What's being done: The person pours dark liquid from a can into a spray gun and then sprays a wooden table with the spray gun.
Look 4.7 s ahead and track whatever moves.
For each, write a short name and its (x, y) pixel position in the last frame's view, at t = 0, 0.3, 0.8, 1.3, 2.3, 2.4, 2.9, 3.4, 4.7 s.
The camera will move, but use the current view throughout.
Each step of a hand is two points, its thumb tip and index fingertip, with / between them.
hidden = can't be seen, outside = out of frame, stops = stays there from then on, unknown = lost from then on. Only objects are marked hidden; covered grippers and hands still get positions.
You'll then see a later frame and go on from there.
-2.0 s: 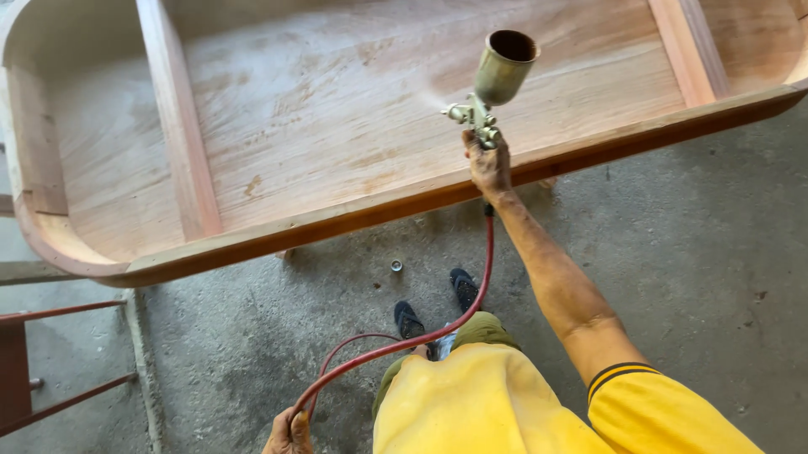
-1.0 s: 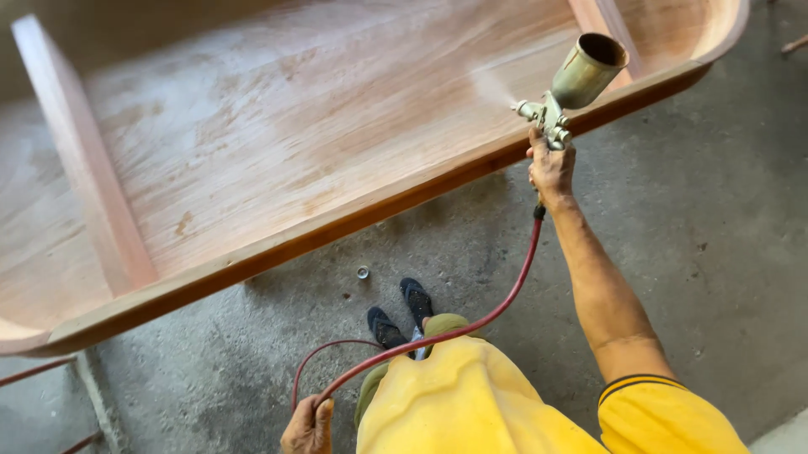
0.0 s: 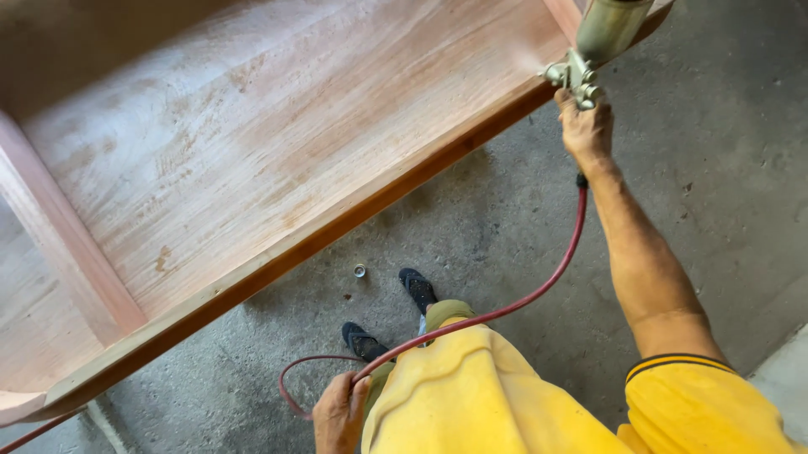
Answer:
metal spray gun with cup: (586, 63) (518, 118) (378, 185) (243, 273) (437, 170) (421, 160) (212, 251) (175, 209) (146, 182)
red air hose: (492, 315) (445, 355) (384, 417) outside (394, 407) (389, 405) outside (312, 430) (302, 422)
left hand: (365, 383)/(357, 379) (301, 424)/(296, 420) outside outside outside outside outside outside outside
right hand: (557, 92)/(567, 101) (491, 148)/(501, 158) (371, 225)/(382, 229) (252, 316)/(259, 304) (409, 205)/(420, 205) (397, 198)/(410, 200) (215, 291)/(236, 281) (178, 254)/(197, 237) (160, 223)/(178, 220)

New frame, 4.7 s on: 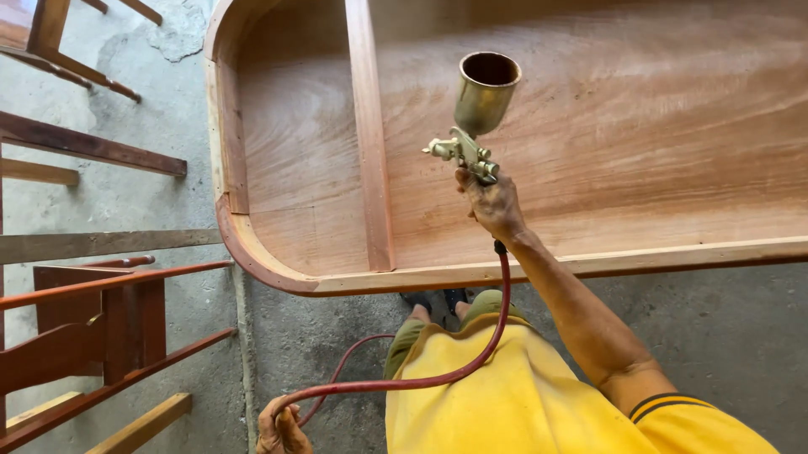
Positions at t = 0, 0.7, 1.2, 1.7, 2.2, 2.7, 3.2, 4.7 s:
metal spray gun with cup: (471, 134) (656, 78) (606, 58) (490, 24) outside (598, 14) (423, 43) (277, 184)
red air hose: (429, 382) (505, 309) (488, 301) (450, 282) (467, 250) (450, 271) (377, 285) (401, 325)
left hand: (285, 407)/(285, 397) (354, 353)/(351, 349) (354, 344)/(352, 341) (335, 356)/(334, 351) (355, 346)/(352, 345) (322, 354)/(323, 351) (274, 384)/(275, 382) (308, 388)/(303, 389)
right hand: (462, 171)/(462, 173) (616, 104)/(629, 107) (577, 84)/(586, 77) (471, 55)/(472, 63) (548, 16)/(566, 12) (566, 39)/(576, 50) (408, 59)/(424, 63) (308, 207)/(314, 191)

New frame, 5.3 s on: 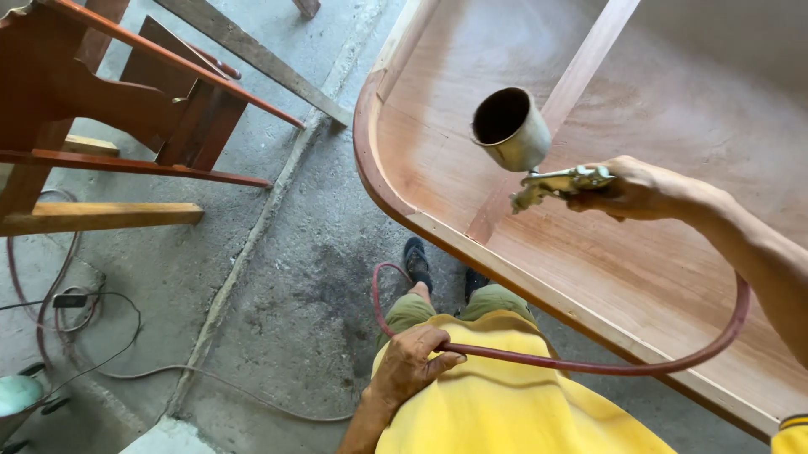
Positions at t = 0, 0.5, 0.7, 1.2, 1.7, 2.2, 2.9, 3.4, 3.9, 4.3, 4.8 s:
metal spray gun with cup: (533, 169) (733, 131) (720, 124) (660, 90) (574, 88) (641, 138) (545, 151) (555, 220) (551, 261) (492, 243) (533, 318)
red air hose: (619, 370) (482, 346) (426, 284) (403, 228) (347, 248) (374, 234) (318, 244) (316, 254) (325, 282) (306, 292) (315, 303)
left hand: (463, 360)/(444, 345) (326, 279)/(323, 273) (274, 234)/(274, 229) (249, 207)/(246, 203) (225, 180)/(227, 178) (243, 173)/(245, 170) (236, 147)/(240, 145) (244, 139)/(249, 138) (262, 163)/(265, 158) (266, 174)/(268, 170) (261, 178)/(264, 171)
right hand: (568, 205)/(568, 197) (671, 167)/(657, 177) (654, 140)/(641, 151) (619, 93)/(630, 114) (540, 97)/(535, 112) (588, 136)/(602, 158) (505, 162)/(513, 171) (506, 213)/(515, 230) (506, 256)/(513, 274) (450, 257)/(460, 261) (484, 300)/(495, 319)

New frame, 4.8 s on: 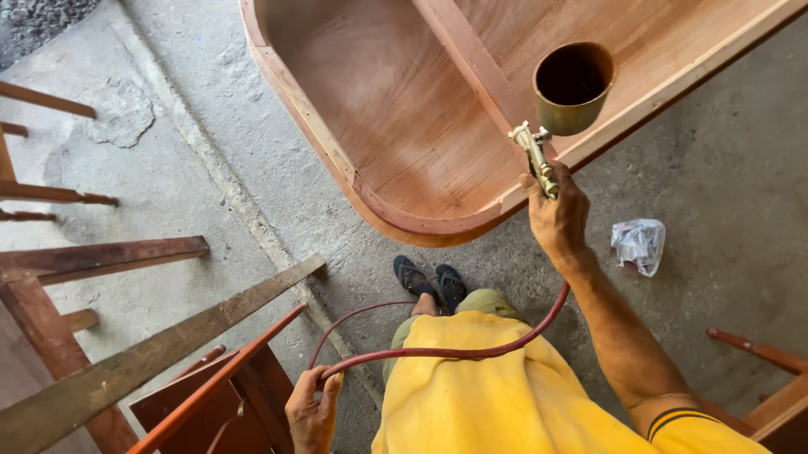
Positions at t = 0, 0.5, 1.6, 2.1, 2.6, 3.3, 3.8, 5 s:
metal spray gun with cup: (550, 131) (570, 150) (493, 223) (643, 229) (799, 203) outside (716, 150) outside
red air hose: (480, 353) (496, 369) (445, 418) (419, 355) (484, 334) (582, 301) (561, 320) (658, 218)
left hand: (337, 376)/(331, 371) (349, 381)/(346, 377) (312, 400)/(307, 397) (307, 375)/(306, 368) unknown
right hand: (520, 176)/(542, 170) (544, 194)/(563, 194) (471, 269)/(494, 261) (593, 247)/(582, 245) (743, 216)/(726, 216) (798, 120)/(772, 122) (722, 192)/(724, 184) outside

